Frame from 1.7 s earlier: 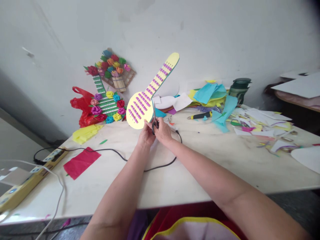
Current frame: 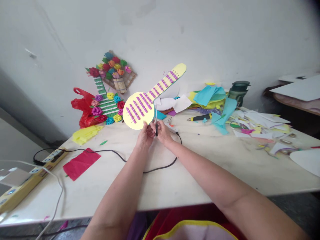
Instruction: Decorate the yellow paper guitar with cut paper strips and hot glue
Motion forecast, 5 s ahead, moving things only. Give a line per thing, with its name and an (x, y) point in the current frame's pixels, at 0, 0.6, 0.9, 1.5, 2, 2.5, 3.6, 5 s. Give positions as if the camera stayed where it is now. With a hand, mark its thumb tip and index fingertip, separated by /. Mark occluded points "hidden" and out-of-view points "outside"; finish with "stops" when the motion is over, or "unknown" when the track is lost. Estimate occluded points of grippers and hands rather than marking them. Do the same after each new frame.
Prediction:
yellow paper guitar with purple strips: (146, 102) (147, 103) (147, 103) (146, 106) (150, 107) (152, 107) (157, 108) (153, 105)
black-handled scissors: (157, 121) (157, 122) (157, 122) (170, 114) (184, 124) hidden (184, 127) (184, 127)
right hand: (152, 124)/(154, 126) (152, 121)/(154, 126) (152, 122)/(154, 124) (166, 118)/(170, 119) (183, 129)/(186, 124) (171, 119)/(169, 122) (165, 121)/(162, 123) (168, 121)/(167, 123)

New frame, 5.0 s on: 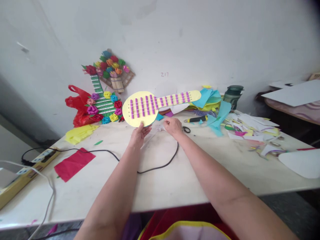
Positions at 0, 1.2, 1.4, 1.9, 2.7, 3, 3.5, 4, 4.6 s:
yellow paper guitar with purple strips: (151, 105) (151, 112) (150, 114) (149, 116) (148, 117) (146, 112) (142, 109) (147, 117) (158, 122)
left hand: (143, 122)/(148, 122) (140, 125)/(143, 125) (139, 126)/(141, 126) (135, 125)/(137, 126) (127, 120)/(133, 125) (147, 119)/(149, 122) (147, 116)/(145, 119) (143, 118)/(152, 123) (152, 125)/(164, 131)
right hand: (165, 122)/(164, 124) (170, 114)/(170, 112) (175, 112)/(177, 109) (171, 117)/(172, 120) (159, 124)/(161, 127) (154, 122)/(157, 127) (141, 129)/(143, 129) (162, 114)/(163, 123) (174, 110)/(179, 106)

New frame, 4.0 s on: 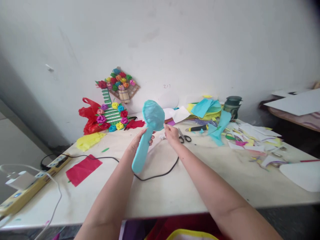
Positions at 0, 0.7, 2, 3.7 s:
yellow paper guitar with purple strips: (150, 127) (160, 132) (154, 123) (153, 123)
left hand: (147, 128)/(155, 132) (155, 135)/(165, 140) (148, 137)/(146, 132) (148, 120)/(147, 119)
right hand: (164, 124)/(164, 132) (174, 120)/(179, 117) (183, 118)/(178, 121) unknown

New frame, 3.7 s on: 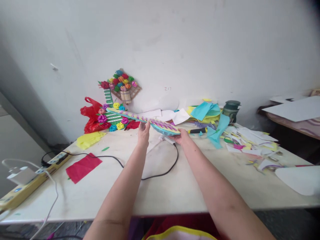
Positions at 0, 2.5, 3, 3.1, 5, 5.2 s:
yellow paper guitar with purple strips: (154, 124) (147, 125) (149, 126) stops
left hand: (149, 120)/(147, 120) (136, 116)/(137, 120) (138, 115)/(140, 119) (139, 115)/(140, 118) (146, 133)/(147, 133) (145, 133)/(146, 133)

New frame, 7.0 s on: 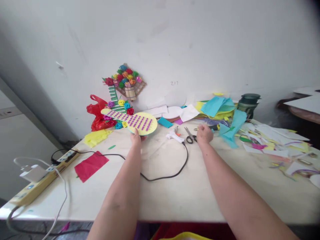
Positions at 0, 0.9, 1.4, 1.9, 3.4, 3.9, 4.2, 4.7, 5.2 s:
yellow paper guitar with purple strips: (135, 121) (132, 125) (130, 128) stops
black-handled scissors: (190, 136) (190, 136) (190, 136) (190, 136) (190, 135) (189, 134) (191, 133) (201, 125) (195, 118)
white hot glue gun: (174, 137) (174, 137) (171, 136) (172, 136) (166, 125) (167, 125) (166, 126) (159, 130) (159, 130)
right hand: (201, 126)/(199, 128) (193, 126)/(192, 127) (173, 136)/(179, 134) (176, 136)/(180, 134) (187, 135)/(187, 133) (191, 140)/(190, 135) (192, 138)/(192, 134) (199, 128)/(199, 126) (197, 120)/(195, 116)

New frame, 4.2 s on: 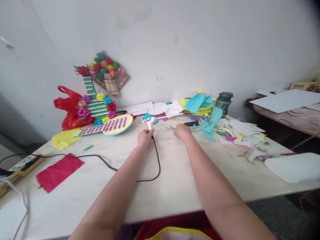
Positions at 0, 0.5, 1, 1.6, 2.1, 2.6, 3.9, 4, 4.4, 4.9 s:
black-handled scissors: (174, 129) (183, 121) (178, 114) (156, 123) (139, 122) (137, 127) (144, 126) (145, 126) (147, 125) (159, 127)
white hot glue gun: (150, 123) (142, 126) stops
left hand: (154, 128)/(152, 135) (147, 132)/(144, 136) (147, 132)/(143, 133) (163, 128)/(157, 129) (142, 124)/(141, 127) (140, 127)/(142, 130) (145, 127)/(148, 129) (145, 127)/(148, 129) (147, 127)/(149, 131) (159, 128)/(163, 131)
right hand: (176, 134)/(176, 130) (183, 124)/(183, 122) (180, 116)/(179, 112) (158, 124)/(156, 120) (154, 137)/(152, 135) (145, 138)/(145, 132) (161, 137)/(161, 132) (163, 137)/(164, 131) (195, 130)/(201, 127) (203, 124)/(204, 130)

